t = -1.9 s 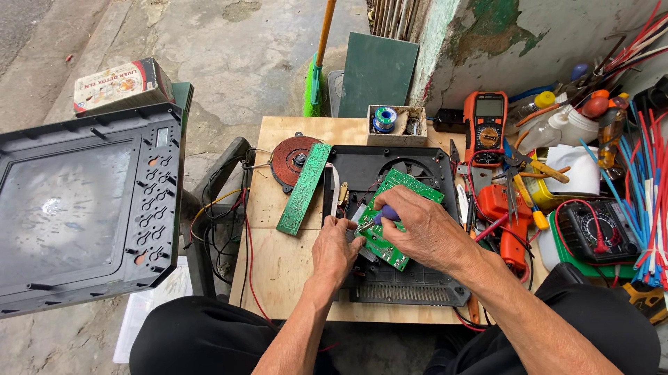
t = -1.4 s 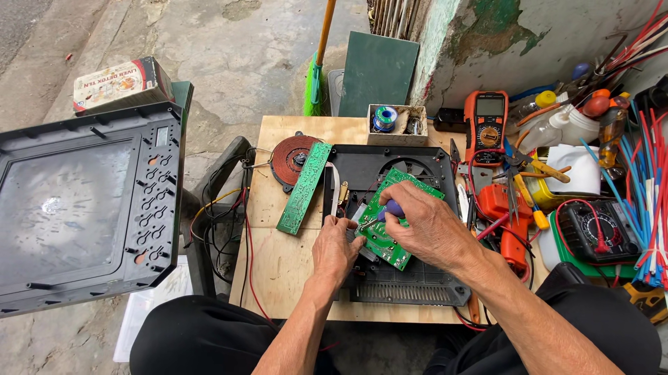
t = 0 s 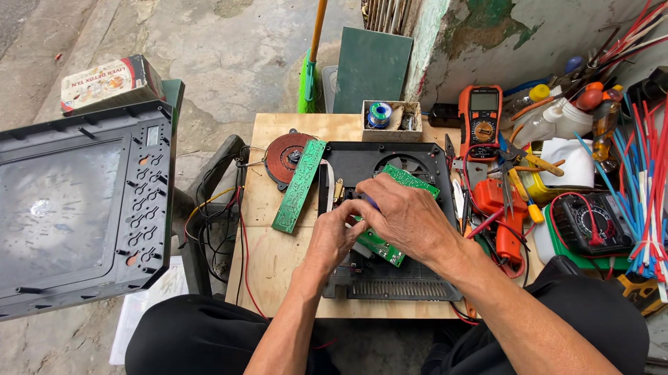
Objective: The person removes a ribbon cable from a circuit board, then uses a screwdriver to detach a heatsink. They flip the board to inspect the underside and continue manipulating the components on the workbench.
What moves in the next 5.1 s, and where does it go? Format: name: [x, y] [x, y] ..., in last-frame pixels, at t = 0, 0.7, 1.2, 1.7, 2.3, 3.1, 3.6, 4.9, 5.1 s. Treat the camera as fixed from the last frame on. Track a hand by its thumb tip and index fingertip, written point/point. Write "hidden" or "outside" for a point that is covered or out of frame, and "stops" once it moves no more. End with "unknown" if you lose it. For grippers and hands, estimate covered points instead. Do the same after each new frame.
purple-handled screwdriver: [368, 203] [376, 209] [392, 211] [399, 214] [396, 214] [394, 214] [395, 214] [396, 216] [389, 219]
left hand: [366, 225]/[363, 222] [363, 230]/[356, 226] [366, 240]/[362, 225] [361, 236]/[363, 231] [368, 244]/[366, 234] [370, 244]/[370, 236] [369, 247]/[369, 236] [370, 242]/[370, 233] [370, 238]/[369, 232]
right hand: [356, 201]/[356, 193] [364, 208]/[363, 200] [391, 208]/[391, 202] [399, 211]/[402, 207] [396, 209]/[400, 208] [393, 211]/[398, 211] [393, 209]/[398, 211] [381, 211]/[381, 210] [393, 223]/[376, 214]

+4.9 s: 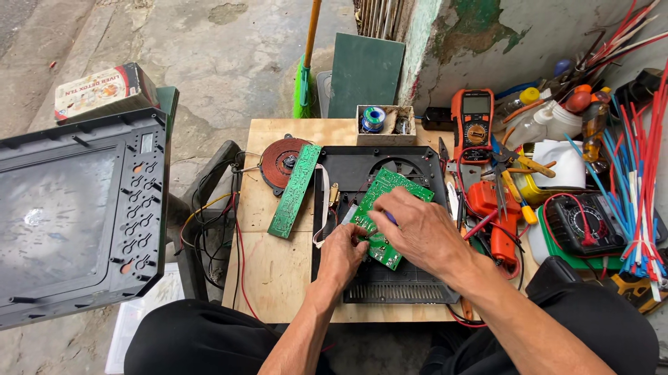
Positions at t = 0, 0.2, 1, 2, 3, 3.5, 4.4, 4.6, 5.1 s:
main circuit board with heatsink: [386, 216] [384, 216] [387, 217] [387, 217] [387, 217] [386, 217] [389, 213] [387, 212] [385, 201]
purple-handled screwdriver: [388, 219] [376, 218] hidden [541, 130] [463, 228] [416, 224] stops
left hand: [365, 245]/[365, 236] [365, 241]/[364, 235] [366, 235]/[361, 235] [335, 156]/[337, 149] [336, 163]/[340, 154] [338, 242]/[333, 224] [342, 231]/[331, 214] [347, 229]/[345, 216] [372, 256]/[365, 228]
right hand: [374, 214]/[374, 213] [386, 226]/[369, 217] [426, 205]/[422, 195] [467, 240]/[472, 229] [438, 266]/[446, 257] [400, 242]/[421, 227] [393, 238]/[416, 227] [394, 236]/[413, 226] [382, 217]/[374, 205]

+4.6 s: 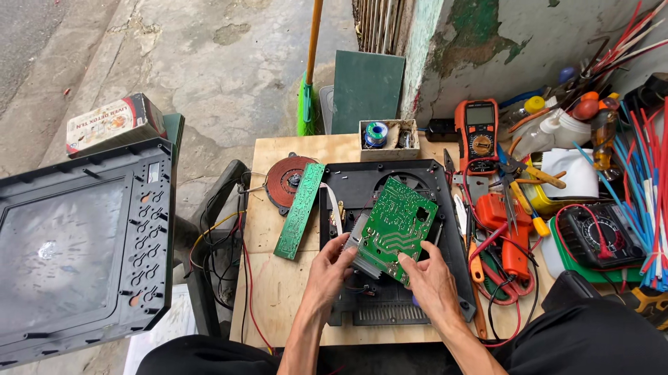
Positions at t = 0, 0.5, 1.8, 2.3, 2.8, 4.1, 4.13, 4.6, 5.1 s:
main circuit board with heatsink: [394, 230] [390, 222] [380, 227] [393, 222] [393, 223] [390, 220] [390, 220] [386, 220] [374, 219]
left hand: [353, 249]/[352, 235] [379, 279]/[371, 251] [393, 290]/[376, 246] [401, 294]/[350, 237] [388, 275]/[331, 241] [366, 266]/[377, 258] [365, 266]/[377, 259] [363, 254]/[383, 247] [365, 244]/[377, 247]
right hand: [402, 255]/[421, 243] [387, 240]/[379, 226] [385, 249]/[371, 230] [391, 252]/[386, 237] [398, 250]/[393, 240] [378, 263]/[377, 245] [377, 264]/[377, 246] [370, 270]/[375, 255] [422, 250]/[430, 252]

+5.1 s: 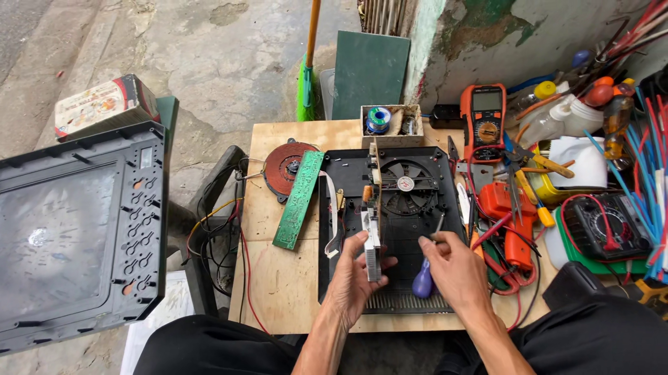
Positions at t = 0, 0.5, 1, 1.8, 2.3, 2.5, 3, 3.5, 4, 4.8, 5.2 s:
purple-handled screwdriver: [428, 264] [456, 234] [436, 255] [417, 254] [418, 253] [420, 253] [438, 273] [436, 281] [416, 275] [446, 255] [443, 250]
left hand: [364, 234]/[376, 237] [354, 225]/[369, 234] [350, 224]/[381, 231] [352, 226]/[375, 232] [352, 226]/[373, 234] [353, 225]/[376, 232] [361, 227]/[372, 236] [359, 225]/[373, 232] [360, 228]/[372, 240] [371, 225]/[381, 242] [375, 227]/[369, 225]
right hand: [422, 240]/[430, 242] [455, 253]/[457, 229] [443, 262]/[438, 253] [424, 262]/[420, 252] [423, 261]/[420, 253] [425, 260]/[423, 257] [434, 263]/[412, 278] [436, 271]/[410, 282] [423, 281]/[408, 275] [422, 248]/[427, 254] [419, 245]/[419, 249]

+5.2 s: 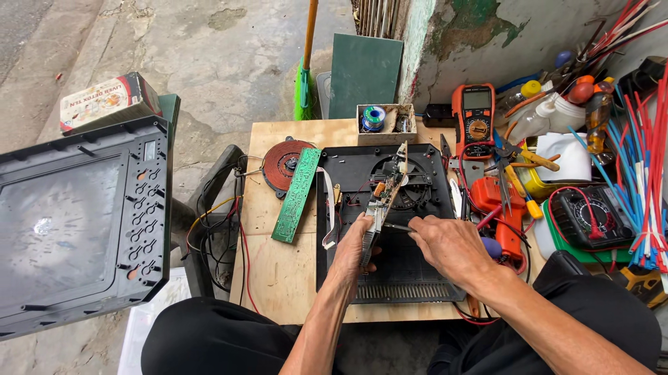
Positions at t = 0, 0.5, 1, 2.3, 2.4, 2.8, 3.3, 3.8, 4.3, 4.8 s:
main circuit board with heatsink: [383, 201] [381, 204] [380, 203] [380, 204] [380, 205] [381, 206] [377, 205] [374, 205] [375, 203] [363, 206]
purple-handled screwdriver: [438, 236] [439, 239] [445, 242] [442, 246] [442, 243] [444, 248] [443, 250] [444, 253] [443, 259] [443, 259]
left hand: [373, 216]/[368, 217] [371, 219]/[367, 219] [370, 219]/[368, 220] [369, 219]/[368, 224] [369, 219]/[369, 224] [371, 222]/[367, 223] [369, 221]/[374, 231] [365, 218]/[374, 235] [365, 219]/[377, 235] [355, 219]/[370, 231]
right hand: [415, 234]/[416, 238] [419, 235]/[415, 235] [410, 233]/[411, 237] [404, 238]/[411, 230] [412, 239]/[413, 243] [405, 239]/[410, 238] [410, 244]/[399, 233] [415, 244]/[411, 241] [381, 221]/[374, 227] [395, 227]/[395, 226]

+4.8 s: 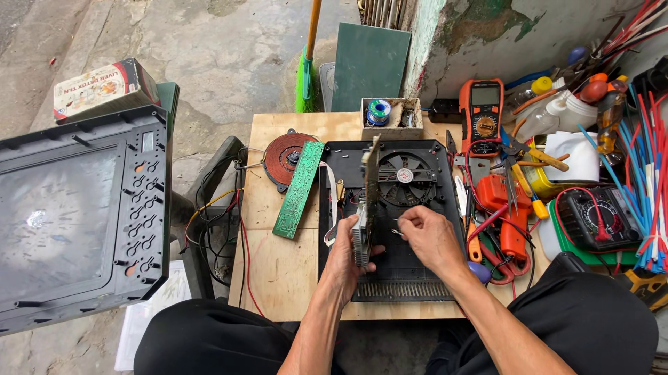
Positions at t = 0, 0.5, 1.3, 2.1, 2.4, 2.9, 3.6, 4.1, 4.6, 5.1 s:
main circuit board with heatsink: [367, 201] [352, 200] [385, 195] [402, 195] [401, 191] [401, 189] [401, 198] [398, 206] [399, 211] [395, 215]
left hand: [360, 215]/[374, 227] [342, 219]/[368, 229] [375, 226]/[361, 216] [396, 230]/[370, 209] [392, 231]/[366, 207] [391, 229]/[358, 197] [378, 223]/[373, 210] [375, 221]/[375, 209] [379, 219]/[379, 217] [378, 214]/[378, 213]
right hand: [399, 223]/[399, 222] [432, 229]/[429, 230] [390, 218]/[385, 194] [415, 217]/[406, 216] [415, 218]/[406, 219] [415, 223]/[407, 214] [419, 217]/[409, 215] [414, 221]/[404, 219] [415, 222]/[405, 226] [412, 227]/[402, 230]

